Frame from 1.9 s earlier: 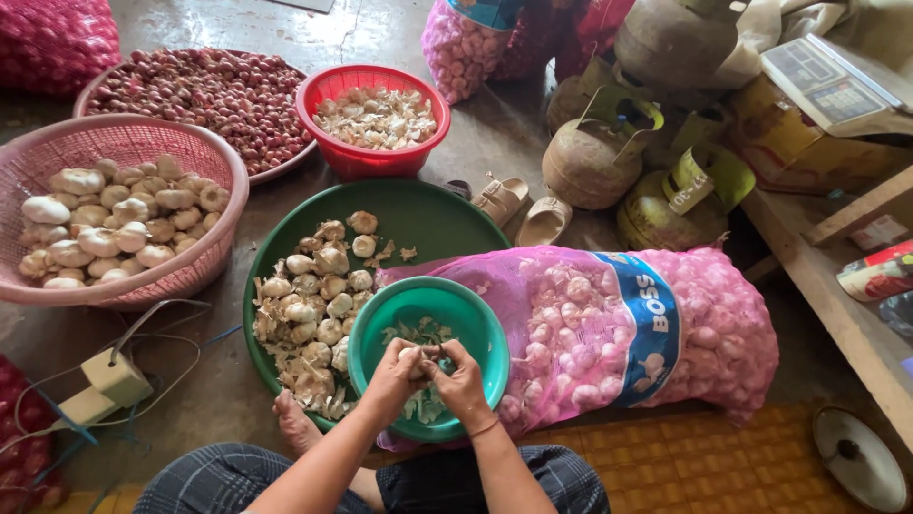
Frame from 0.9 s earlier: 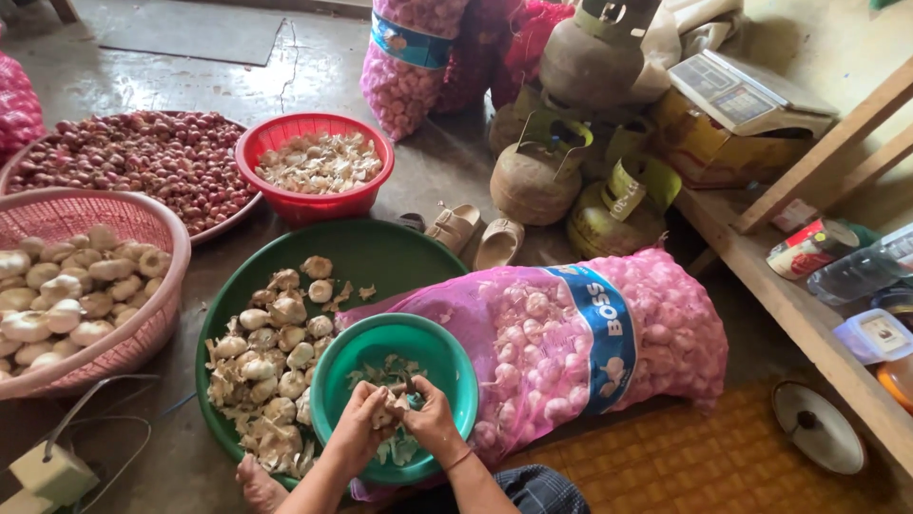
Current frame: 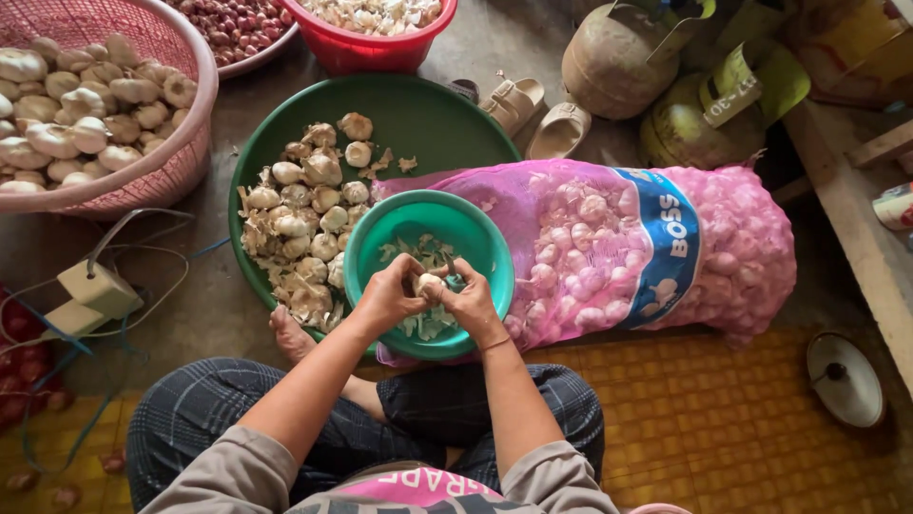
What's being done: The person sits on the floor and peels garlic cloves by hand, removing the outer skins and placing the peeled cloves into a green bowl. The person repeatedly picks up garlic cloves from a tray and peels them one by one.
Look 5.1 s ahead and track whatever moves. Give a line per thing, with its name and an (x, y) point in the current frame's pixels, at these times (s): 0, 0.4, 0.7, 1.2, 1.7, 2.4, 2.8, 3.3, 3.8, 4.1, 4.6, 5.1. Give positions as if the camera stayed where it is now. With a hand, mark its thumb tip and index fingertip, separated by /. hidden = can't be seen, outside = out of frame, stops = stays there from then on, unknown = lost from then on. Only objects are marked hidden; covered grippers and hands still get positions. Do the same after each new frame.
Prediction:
teal plastic bowl: (428, 274) (428, 274) (428, 274) (428, 274) (428, 274) (428, 274) (428, 274) (428, 274) (414, 299) (397, 336) (397, 320) (397, 320)
small knife: (452, 276) (464, 271) (469, 267) (459, 269) (459, 271) (458, 274) (477, 269) (458, 292) (411, 351) (425, 341) (451, 321) (445, 285)
garlic bulb: (429, 286) (432, 283) (429, 279) (422, 274) (430, 267) (413, 257) (143, 123) hidden hidden hidden hidden hidden
large garlic bulb: hidden hidden hidden hidden hidden hidden hidden hidden (297, 268) (327, 293) (382, 302) (412, 295)
left hand: (436, 301)/(418, 275) (434, 300)/(427, 272) (435, 293)/(429, 274) (429, 289)/(423, 265) (430, 286)/(427, 253) (413, 270)/(407, 247) (313, 191)/(283, 149) (341, 261)/(340, 269) (282, 268)/(277, 260) (311, 291)/(309, 278) (383, 302)/(385, 280) (419, 283)/(406, 254)
right hand: (433, 281)/(435, 278) (444, 271)/(445, 265) (447, 262)/(451, 257) (451, 274)/(442, 261) (466, 267)/(459, 256) (459, 278)/(452, 275) (469, 276)/(462, 266) (439, 309)/(444, 286) (428, 367)/(419, 350) (430, 386)/(421, 376) (419, 339)/(430, 295) (421, 285)/(424, 270)

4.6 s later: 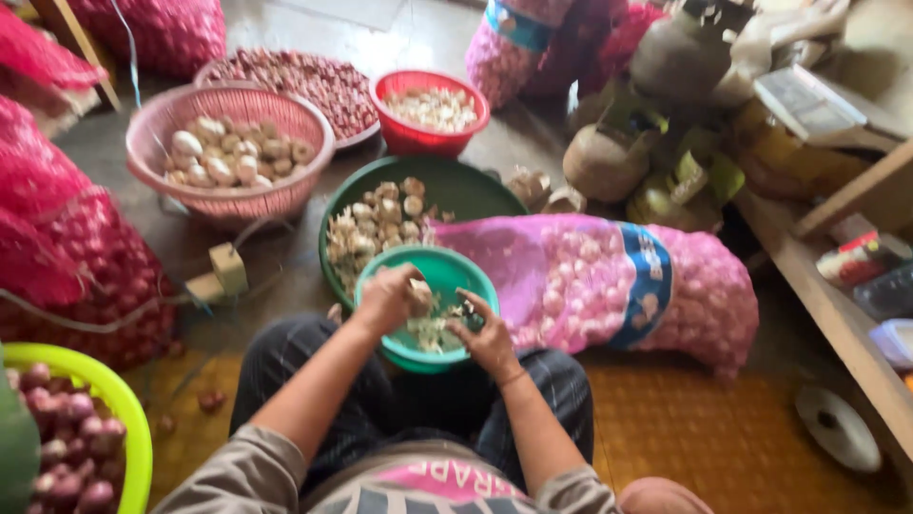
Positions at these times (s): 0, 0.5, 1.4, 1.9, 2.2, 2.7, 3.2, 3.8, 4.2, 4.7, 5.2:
small knife: (469, 313) (466, 290) (437, 305) (447, 300) (453, 297) (463, 292) (451, 297) (460, 297) (469, 292) (460, 298) (462, 304)
large garlic bulb: (417, 296) (438, 285) (423, 294) (425, 292) (421, 293) (420, 297) (427, 306) (432, 298) stops
left hand: (417, 296)/(422, 277) (447, 281)/(440, 258) (428, 286)/(426, 289) (433, 284)/(426, 283) (431, 287)/(423, 290) (412, 290)/(421, 290) (420, 287)/(427, 301) (430, 296)/(434, 297) (407, 277)/(422, 285) (447, 312)/(425, 279) (440, 314)/(429, 287)
right hand: (444, 323)/(454, 293) (447, 287)/(450, 277) (441, 296)/(436, 290) (440, 286)/(432, 289) (434, 283)/(429, 284) (454, 278)/(454, 274) (439, 296)/(433, 300) (440, 309)/(443, 299) (444, 298)/(446, 288) (442, 298)/(439, 291) (445, 296)/(454, 293)

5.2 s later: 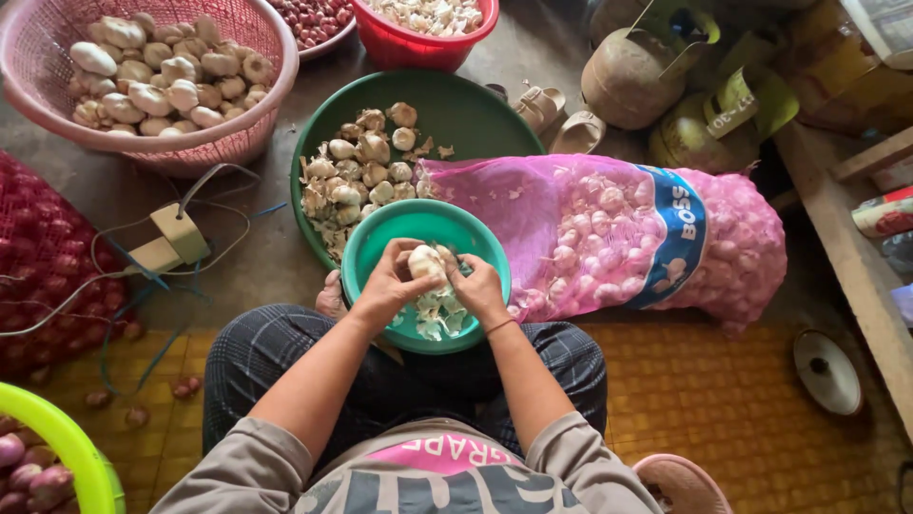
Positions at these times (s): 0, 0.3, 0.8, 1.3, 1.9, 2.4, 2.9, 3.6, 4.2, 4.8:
small knife: (461, 264) (469, 253) (468, 253) (462, 263) (451, 267) (460, 253) (466, 252) (439, 291) (466, 247) (447, 266)
large garlic bulb: (425, 263) (427, 261) (393, 247) (216, 23) stops
garlic bulb: hidden hidden hidden hidden hidden (422, 249) (433, 265) (421, 269) (425, 259) (425, 272)
left hand: (436, 281)/(422, 245) (426, 263)/(430, 243) (408, 242)/(394, 234) (353, 159)/(333, 121) (350, 170)/(350, 165) (430, 247)/(429, 247) (426, 256)/(430, 260) (431, 268)/(417, 260) (433, 264)/(436, 245) (419, 254)/(423, 265)
right hand: (441, 256)/(451, 250) (447, 259)/(448, 251) (452, 259)/(457, 245) (449, 272)/(446, 262) (440, 275)/(437, 268) (432, 260)/(436, 243) (450, 256)/(451, 245) (439, 268)/(431, 259) (465, 254)/(461, 240) (423, 274)/(431, 267)

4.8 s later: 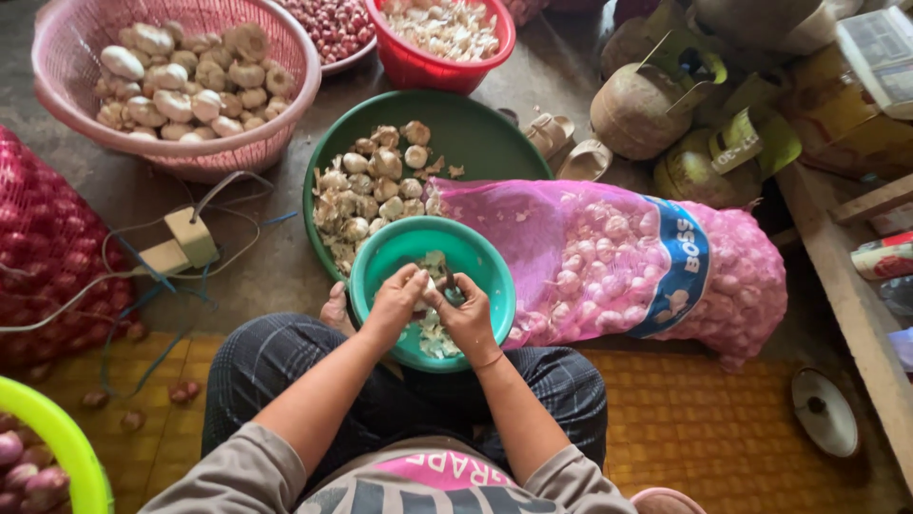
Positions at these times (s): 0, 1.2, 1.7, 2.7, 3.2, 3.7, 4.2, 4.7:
small knife: (451, 286) (460, 292) (473, 283) (475, 280) (452, 290) (454, 288) (457, 287) (446, 291)
garlic bulb: (428, 290) (438, 296) (442, 299) (431, 283) (427, 279) (428, 278) (213, 70) hidden
left hand: (423, 272)/(426, 283) (447, 306)/(434, 278) (448, 317)/(445, 277) (436, 288)/(435, 273) (426, 279)/(428, 271) (431, 279)/(428, 277) (364, 168)/(343, 128) (368, 234)/(377, 216)
right hand: (427, 293)/(435, 286) (438, 293)/(446, 291) (450, 283)/(450, 281) (459, 280)/(459, 276) (446, 294)/(442, 275) (453, 283)/(446, 271) (445, 297)/(443, 278) (433, 303)/(428, 287)

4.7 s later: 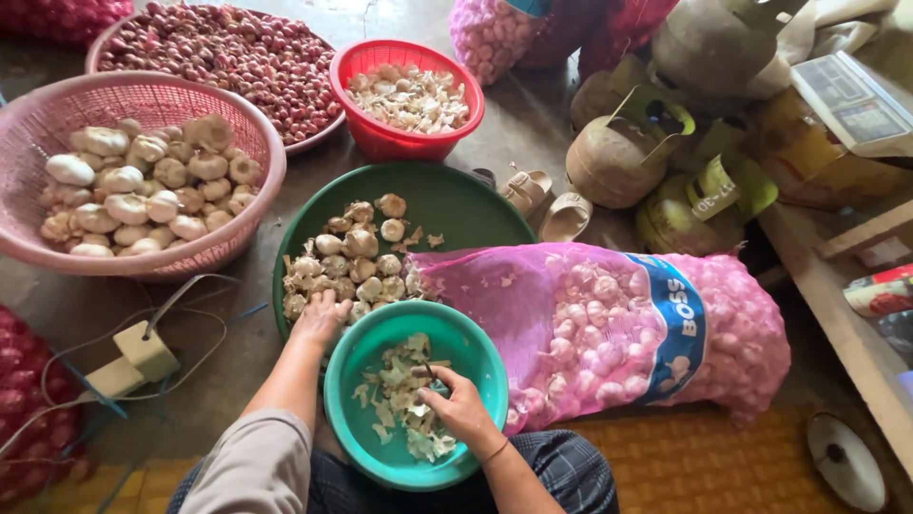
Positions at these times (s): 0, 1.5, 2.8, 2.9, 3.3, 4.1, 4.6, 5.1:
small knife: (434, 377) (446, 348) (447, 351) (451, 361) (462, 352) (448, 393) (454, 370) (459, 351)
garlic bulb: hidden (398, 363) (414, 365) (414, 360) (415, 361) (415, 362) (418, 364) (418, 369)
left hand: (348, 319)/(356, 297) (415, 381)/(398, 347) (415, 367)/(421, 344) (412, 364)/(415, 337) (415, 375)/(414, 349) (411, 367)/(407, 348) (413, 369)/(411, 350) (414, 372)/(414, 355)
right hand: (421, 393)/(415, 374) (437, 351)/(433, 345) (429, 351)/(429, 352) (431, 352)/(435, 347) (436, 352)/(433, 351) (447, 375)/(431, 354) (432, 376)/(433, 368) (439, 352)/(440, 352)

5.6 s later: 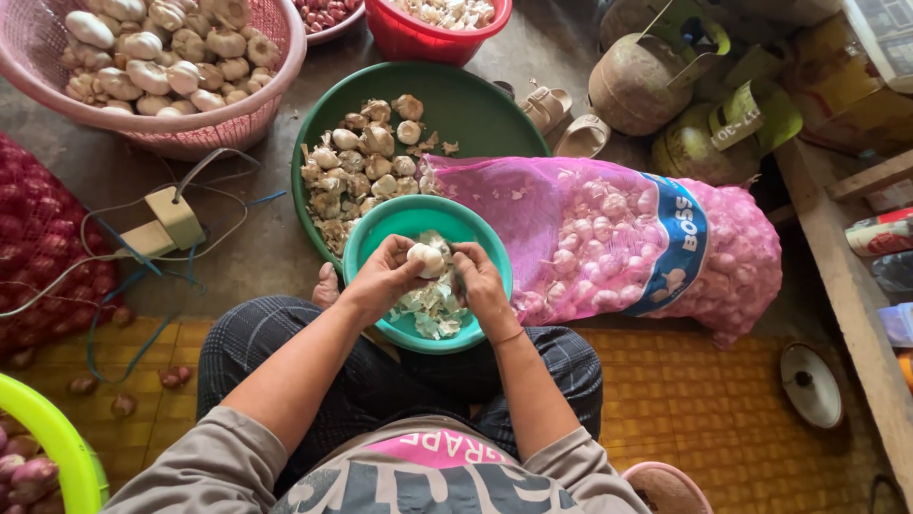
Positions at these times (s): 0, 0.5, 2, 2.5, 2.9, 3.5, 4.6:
small knife: (458, 276) (467, 250) (464, 256) (454, 272) (464, 265) (458, 271) (445, 256)
left hand: (417, 257)/(417, 249) (422, 260)/(433, 254) (405, 246)/(421, 255) (409, 244)/(425, 254) (339, 139)/(344, 168) (342, 192)/(346, 190) (412, 240)/(427, 255)
right hand: (458, 253)/(448, 250) (448, 246)/(450, 247) (440, 258)/(441, 261) (434, 273)/(438, 268) (447, 265)/(452, 268) (442, 276)/(441, 268) (444, 265)/(439, 241)

